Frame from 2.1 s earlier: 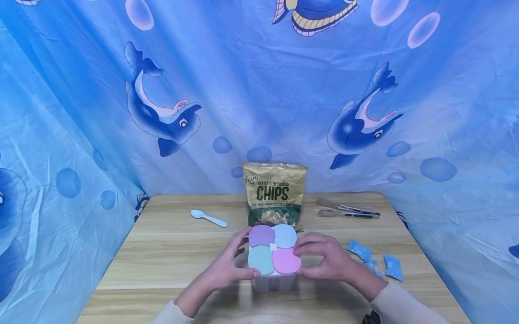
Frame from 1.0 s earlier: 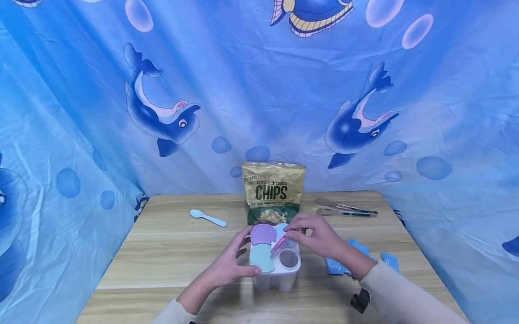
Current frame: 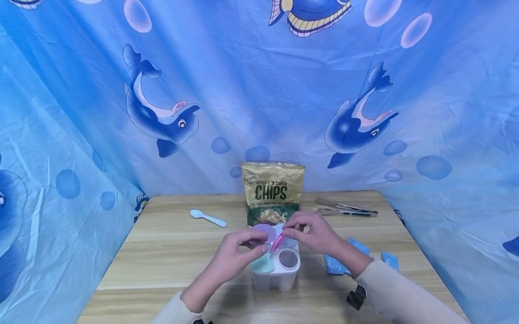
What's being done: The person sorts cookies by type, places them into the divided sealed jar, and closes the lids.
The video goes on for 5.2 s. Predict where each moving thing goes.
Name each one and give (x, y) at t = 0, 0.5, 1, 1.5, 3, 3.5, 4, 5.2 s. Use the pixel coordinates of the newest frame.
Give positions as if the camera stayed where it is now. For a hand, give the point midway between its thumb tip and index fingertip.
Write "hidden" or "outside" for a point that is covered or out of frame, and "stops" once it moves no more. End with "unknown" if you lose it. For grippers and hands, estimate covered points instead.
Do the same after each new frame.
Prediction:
blue cookie packet: (333, 265) (333, 265) (333, 265) (333, 265) (335, 263) (325, 249) (309, 236) (287, 261)
right hand: (279, 234) (279, 233) (294, 233) (324, 243) (326, 259) (324, 244) (311, 232) (279, 265)

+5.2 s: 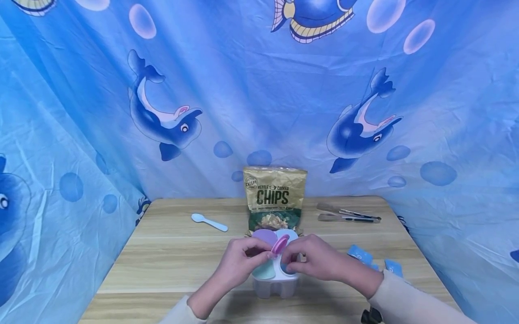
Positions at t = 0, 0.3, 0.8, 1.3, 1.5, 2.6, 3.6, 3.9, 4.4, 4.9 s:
blue cookie packet: (360, 255) (360, 255) (360, 255) (360, 255) (360, 255) (359, 253) (325, 236) (304, 242) (290, 254) (286, 260)
right hand: (280, 271) (280, 271) (319, 244) (353, 246) (355, 250) (355, 252) (322, 233) (308, 243) (294, 258) (291, 261)

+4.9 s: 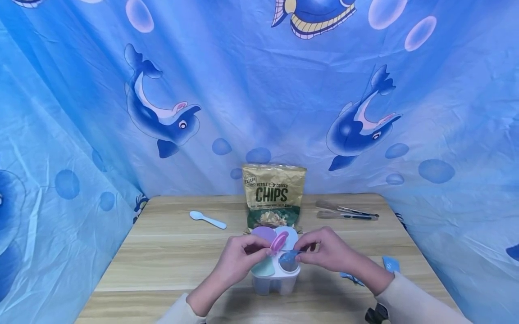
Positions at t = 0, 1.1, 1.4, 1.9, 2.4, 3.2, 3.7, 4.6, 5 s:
blue cookie packet: (366, 273) (366, 273) (366, 273) (366, 273) (363, 273) (350, 264) (344, 250) (295, 253) (289, 262)
right hand: (290, 259) (283, 266) (296, 256) (336, 252) (355, 270) (355, 268) (339, 244) (300, 251) (290, 262)

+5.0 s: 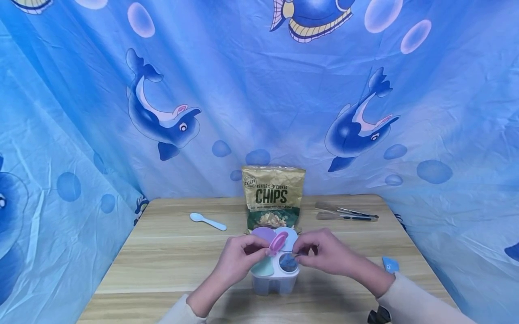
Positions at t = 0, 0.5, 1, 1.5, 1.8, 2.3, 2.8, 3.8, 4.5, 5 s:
blue cookie packet: (352, 271) (352, 271) (352, 271) (352, 271) (352, 271) (350, 266) (351, 264) (322, 247) (295, 256) (290, 259)
right hand: (289, 262) (284, 267) (290, 260) (329, 249) (337, 256) (341, 264) (341, 265) (316, 240) (291, 257) (287, 263)

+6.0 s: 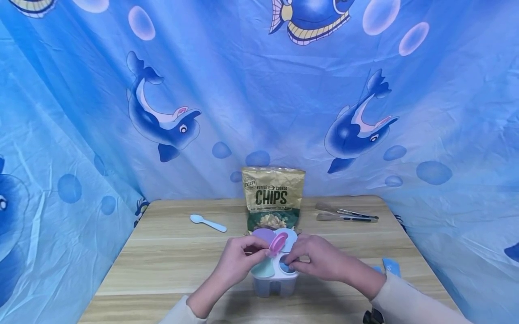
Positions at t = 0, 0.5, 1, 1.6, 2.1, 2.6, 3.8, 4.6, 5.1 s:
blue cookie packet: (391, 266) (391, 266) (391, 266) (391, 266) (391, 266) (394, 272) (391, 266) (332, 242) (296, 259)
right hand: (283, 269) (291, 264) (290, 265) (342, 247) (382, 258) (387, 267) (388, 258) (332, 234) (295, 251)

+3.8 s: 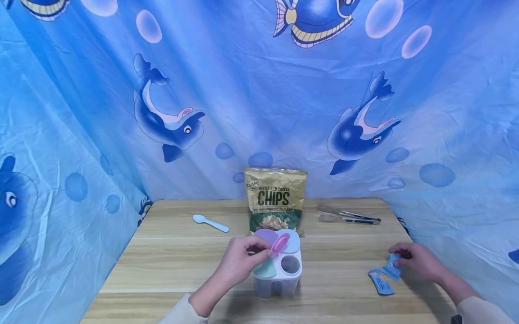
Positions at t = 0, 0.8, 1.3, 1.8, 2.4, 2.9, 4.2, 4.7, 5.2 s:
blue cookie packet: (392, 266) (333, 240) (297, 256) (292, 262) (291, 265) hidden hidden hidden hidden
blue cookie packet: (381, 283) (381, 283) (381, 283) (381, 283) (381, 283) (381, 283) (380, 281) (380, 279) (357, 250)
right hand: (390, 260) (334, 235) (297, 252) (286, 263) (281, 269) (305, 257) (373, 276) (376, 276) (356, 245)

